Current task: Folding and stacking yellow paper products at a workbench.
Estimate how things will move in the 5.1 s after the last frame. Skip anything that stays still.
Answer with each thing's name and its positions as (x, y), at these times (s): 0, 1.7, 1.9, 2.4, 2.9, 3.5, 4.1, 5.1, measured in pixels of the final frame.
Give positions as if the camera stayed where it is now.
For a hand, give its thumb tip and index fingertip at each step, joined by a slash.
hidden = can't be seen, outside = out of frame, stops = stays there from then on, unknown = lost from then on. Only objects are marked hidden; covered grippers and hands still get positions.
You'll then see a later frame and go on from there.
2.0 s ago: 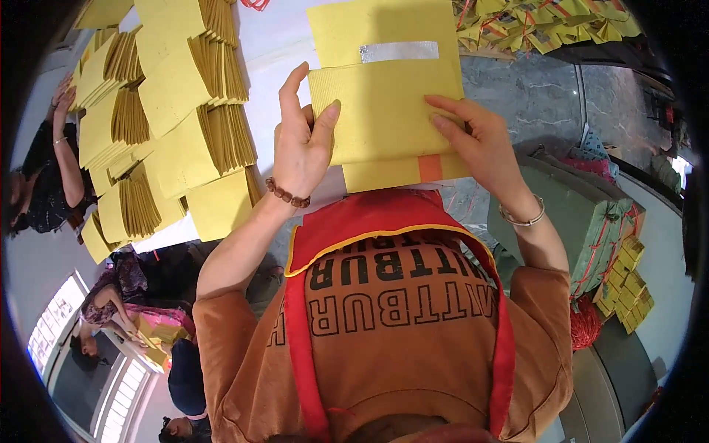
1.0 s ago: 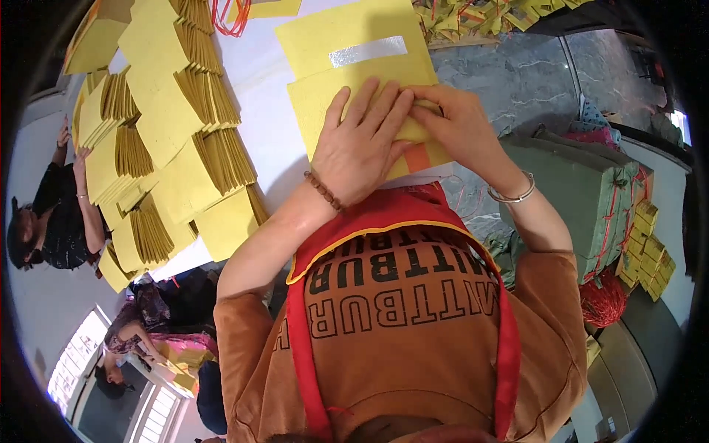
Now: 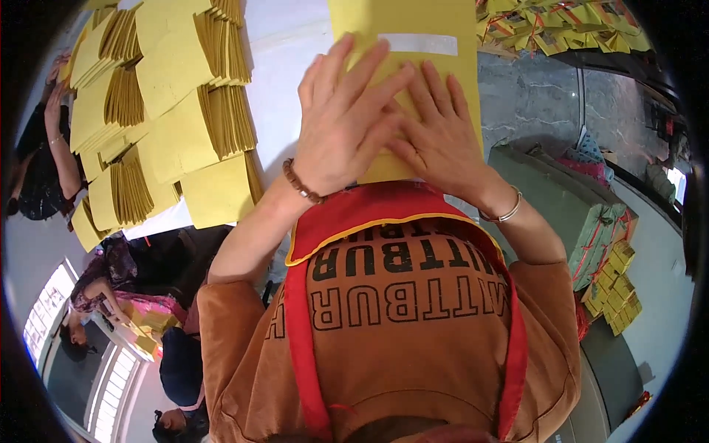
yellow paper bundle with silver foil: (401, 105) (218, 187) (222, 185) (222, 181) (221, 177) (221, 185) (213, 195) (213, 195)
left hand: (386, 119)/(388, 67) (197, 197)/(196, 194) (193, 194)/(195, 192) (203, 186)/(192, 183) (207, 191)/(197, 184) (214, 181)/(206, 172) (388, 171)/(403, 147) (380, 118)/(371, 120)
right hand: (388, 141)/(378, 93) (252, 183)/(242, 157) (252, 178)/(244, 151) (252, 177)/(242, 150) (268, 215)/(244, 203) (343, 228)/(310, 191) (464, 98)/(435, 104) (502, 79)/(433, 85)

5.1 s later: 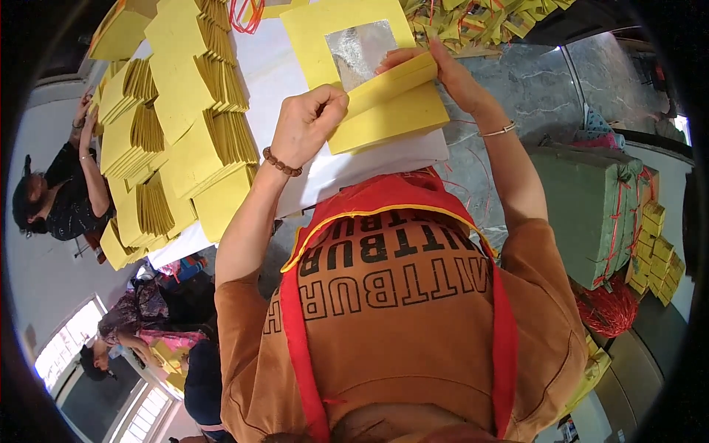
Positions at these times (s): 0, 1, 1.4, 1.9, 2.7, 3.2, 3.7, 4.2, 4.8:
yellow paper bundle with silver foil: (366, 61) (363, 60) (374, 106) (368, 88) (356, 82) stops
left hand: (343, 101)/(340, 108) (331, 112)/(348, 89) (347, 157)/(358, 138) (349, 133)/(353, 120) (326, 109)/(282, 75) (327, 103)/(292, 76) (342, 105)/(325, 67) (397, 154)/(401, 98) (368, 114)/(363, 70)
right hand: (431, 36)/(384, 66) (409, 85)/(393, 66) (429, 138)/(396, 113) (422, 120)/(400, 100) (406, 87)/(400, 71) (406, 82)/(401, 65) (404, 79)/(399, 60) (399, 91)/(398, 57) (375, 159)/(360, 107)

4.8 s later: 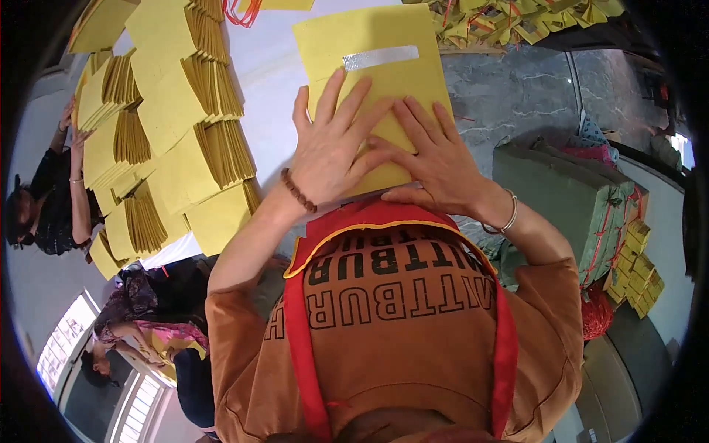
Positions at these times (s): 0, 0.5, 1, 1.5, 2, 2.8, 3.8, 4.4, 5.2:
yellow paper bundle with silver foil: (379, 116) (380, 117) (375, 107) (366, 161) (225, 217) (235, 208) (235, 205) (215, 222) (215, 222)
left hand: (383, 149)/(382, 100) (389, 161)/(385, 99) (393, 159)/(387, 105) (329, 180)/(337, 152) (225, 235)/(223, 213) (252, 227)/(234, 207) (221, 214)/(208, 204) (341, 187)/(338, 165) (360, 143)/(354, 140)
right hand: (385, 197)/(373, 138) (395, 141)/(397, 82) (401, 125)/(398, 72) (492, 64)/(458, 24) (425, 87)/(395, 62) (426, 90)/(408, 68) (427, 85)/(404, 65) (421, 110)/(408, 93) (458, 88)/(415, 116)

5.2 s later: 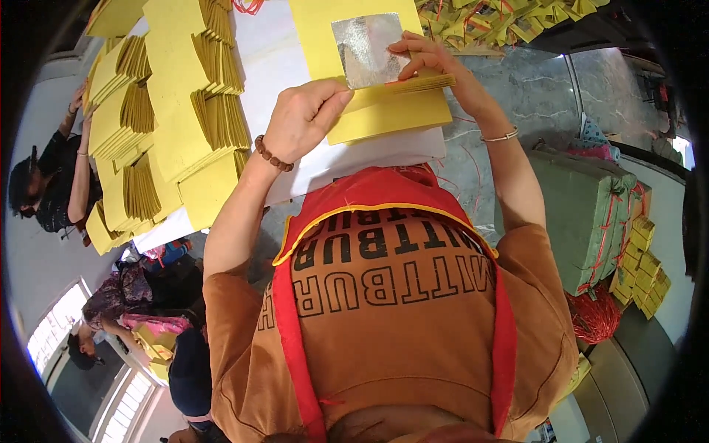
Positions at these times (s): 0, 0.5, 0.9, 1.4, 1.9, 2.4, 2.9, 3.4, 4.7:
yellow paper bundle with silver foil: (369, 55) (369, 53) (368, 54) (370, 52) (371, 51) (379, 90) (372, 66) stops
left hand: (347, 97)/(343, 98) (344, 92)/(341, 97) (342, 90)/(340, 98) (339, 86)/(340, 98) (341, 104)/(350, 66) (346, 145)/(357, 118) (341, 94)/(339, 97) (329, 83)/(321, 72) (392, 107)/(394, 62)
right hand: (438, 44)/(403, 79) (451, 40)/(398, 54) (455, 41)/(398, 43) (455, 48)/(400, 44) (417, 83)/(406, 68) (433, 130)/(410, 111) (420, 78)/(419, 51) (417, 86)/(415, 52) (406, 78)/(408, 34)

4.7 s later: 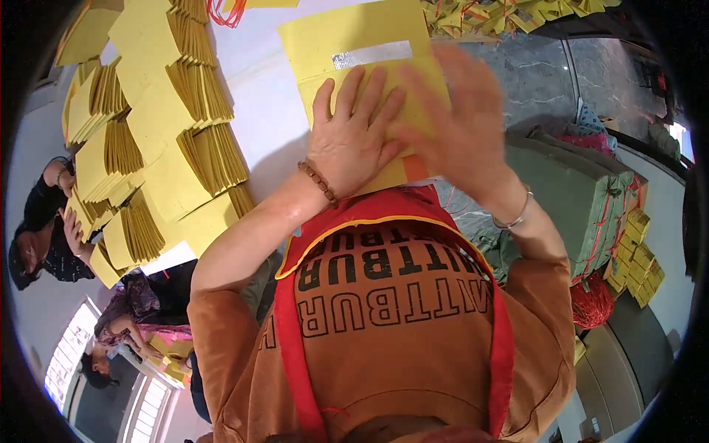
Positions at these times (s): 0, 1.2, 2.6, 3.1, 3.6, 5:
yellow paper bundle with silver foil: (377, 109) (366, 104) (226, 202) hidden hidden hidden
stack of folded yellow papers: (214, 224) (214, 224) (228, 208) (238, 212) (257, 234) (257, 238)
left hand: (396, 143)/(398, 94) (393, 148)/(397, 113) (216, 227)/(198, 226) (223, 225)/(227, 218) (258, 252)/(232, 233) (252, 290)/(240, 293)
right hand: (413, 117)/(417, 68) (414, 123)/(398, 53) (242, 207)/(255, 172) (250, 202)/(249, 183) (287, 228)/(260, 168) (314, 194)/(301, 167)

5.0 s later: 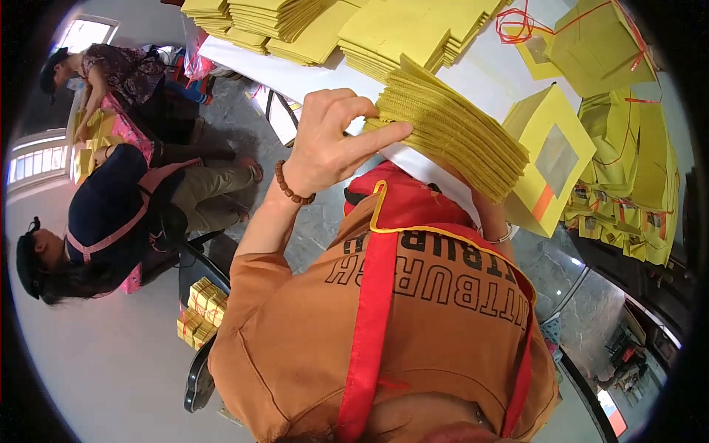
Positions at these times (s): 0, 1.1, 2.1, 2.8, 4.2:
stack of folded yellow papers: (449, 127) (462, 127) (525, 106) (511, 100) (384, 122)
left hand: (382, 145)/(406, 129) (418, 128)/(391, 34) (474, 73)/(464, 17) (491, 75)/(488, 43) (346, 118)/(334, 108)
right hand: (461, 160)/(476, 140) (467, 167)/(482, 136) (550, 144)/(535, 118) (527, 135)/(507, 109) (413, 122)/(410, 113)

